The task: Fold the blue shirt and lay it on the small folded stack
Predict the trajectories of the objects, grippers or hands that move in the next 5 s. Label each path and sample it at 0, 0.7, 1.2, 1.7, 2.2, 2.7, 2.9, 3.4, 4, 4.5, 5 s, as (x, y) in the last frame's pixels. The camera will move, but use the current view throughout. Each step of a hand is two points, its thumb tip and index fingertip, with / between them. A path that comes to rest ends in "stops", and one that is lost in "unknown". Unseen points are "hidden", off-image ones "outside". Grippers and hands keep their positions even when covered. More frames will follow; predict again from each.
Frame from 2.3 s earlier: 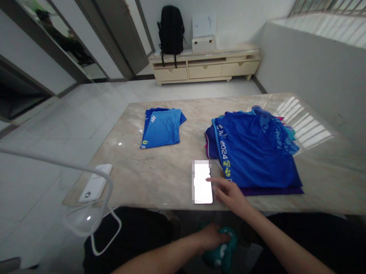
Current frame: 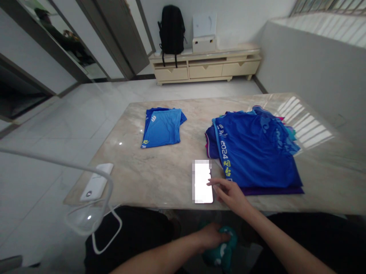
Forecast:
right hand: (214, 187)/(208, 185) (214, 188)/(207, 185) (213, 187)/(207, 185) (218, 185)/(216, 191) (214, 188)/(208, 186) (215, 187)/(209, 185) (215, 190)/(208, 189) (216, 190)/(207, 186) (216, 188)/(210, 187) (216, 188)/(209, 188) (216, 187)/(208, 183)

